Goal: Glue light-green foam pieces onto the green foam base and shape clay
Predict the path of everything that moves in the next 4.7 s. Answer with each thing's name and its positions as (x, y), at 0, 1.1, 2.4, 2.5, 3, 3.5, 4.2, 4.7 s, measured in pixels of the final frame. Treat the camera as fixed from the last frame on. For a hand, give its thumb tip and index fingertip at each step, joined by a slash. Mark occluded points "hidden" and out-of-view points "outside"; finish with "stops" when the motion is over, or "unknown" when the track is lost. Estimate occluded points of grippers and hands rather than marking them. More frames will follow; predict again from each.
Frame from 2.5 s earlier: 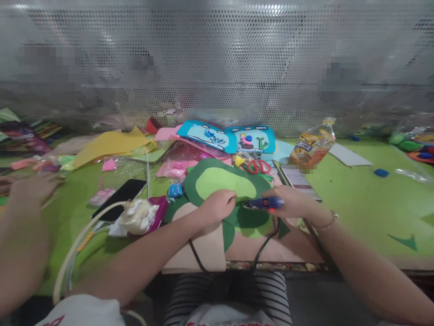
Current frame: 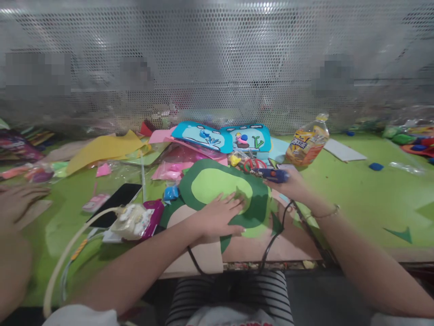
blue hot glue gun: (275, 175) (266, 194) (263, 192) (264, 188) (269, 177) (271, 179) (267, 188) (263, 201)
dark-green foam base with light-green oval: (222, 189) (209, 188) (209, 188) (209, 187) (210, 189) (211, 190) (222, 187) (223, 186)
left hand: (246, 230)/(249, 203) (228, 202)/(228, 207) (233, 206)/(232, 207) (235, 206)/(232, 206) (242, 216)/(240, 193) (236, 217)/(233, 190) (235, 214)/(235, 203) (225, 210)/(227, 212)
right hand: (264, 182)/(271, 185) (261, 206)/(262, 203) (261, 202)/(265, 204) (260, 196)/(262, 198) (259, 185)/(264, 187) (259, 186)/(263, 187) (256, 197)/(258, 195) (261, 213)/(261, 212)

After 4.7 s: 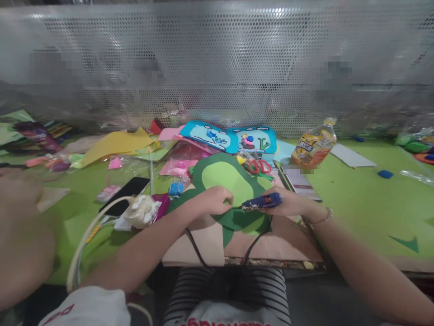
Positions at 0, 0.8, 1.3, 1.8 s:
blue hot glue gun: (267, 201) (262, 206) (269, 197) (275, 179)
left hand: (228, 207)/(230, 210) (229, 206)/(231, 210) (231, 211)/(232, 214) (236, 213)/(241, 205)
right hand: (263, 212)/(264, 211) (266, 213)/(267, 213) (269, 209)/(269, 210) (264, 189)/(263, 186)

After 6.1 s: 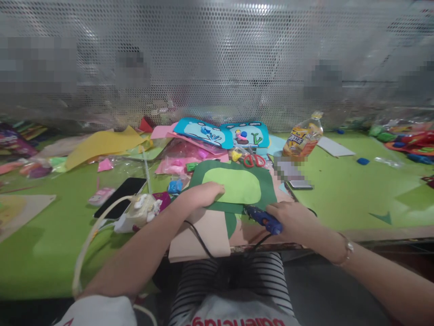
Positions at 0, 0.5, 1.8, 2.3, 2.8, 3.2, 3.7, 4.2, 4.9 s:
blue hot glue gun: (266, 220) (282, 213) (313, 210) (350, 232) (336, 231) (324, 226) (320, 226) (295, 221) (269, 230)
dark-green foam base with light-green oval: (232, 186) (231, 186) (231, 191) (231, 204) (232, 213) (236, 206) (224, 198) (237, 190) (239, 192)
left hand: (209, 195)/(224, 197) (213, 197)/(223, 199) (251, 213)/(247, 185) (251, 238)/(255, 219) (238, 212)/(224, 181) (238, 197)/(224, 166) (232, 207)/(227, 193) (238, 215)/(239, 198) (235, 209)/(237, 207)
right hand: (273, 223)/(274, 221) (280, 220)/(281, 222) (292, 212)/(296, 219) (319, 229)/(321, 241) (311, 233)/(309, 233) (300, 229)/(299, 228) (300, 231)/(299, 229) (278, 227)/(277, 222) (260, 236)/(260, 236)

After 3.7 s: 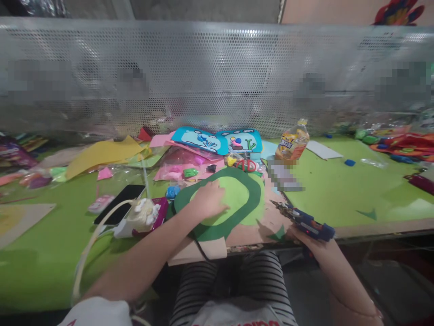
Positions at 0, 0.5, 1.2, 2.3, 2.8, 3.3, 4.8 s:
blue hot glue gun: (310, 224) (286, 220) (263, 230) (248, 227) (264, 227) (287, 221) (255, 162)
dark-green foam base with light-green oval: (220, 202) (232, 193) (234, 195) (236, 193) (236, 194) (234, 195) (229, 200)
left hand: (228, 210)/(223, 197) (234, 217)/(234, 201) (230, 211)/(233, 210) (220, 212)/(220, 214) (220, 213)/(220, 215) (236, 198)/(240, 187) (242, 207)/(240, 187)
right hand: (292, 229)/(292, 228) (271, 226)/(270, 222) (254, 236)/(255, 237) (242, 233)/(250, 239) (257, 230)/(265, 239) (275, 226)/(275, 221) (253, 167)/(253, 166)

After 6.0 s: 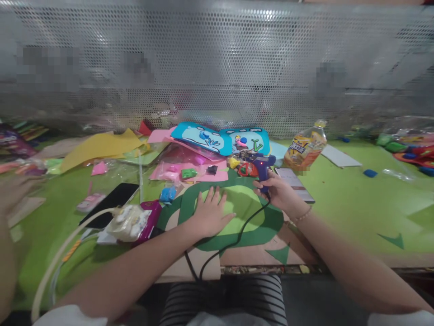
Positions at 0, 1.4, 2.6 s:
left hand: (235, 214)/(225, 193) (244, 233)/(235, 198) (242, 236)/(236, 202)
right hand: (261, 184)/(258, 173) (258, 186)/(258, 174) (270, 183)/(266, 170)

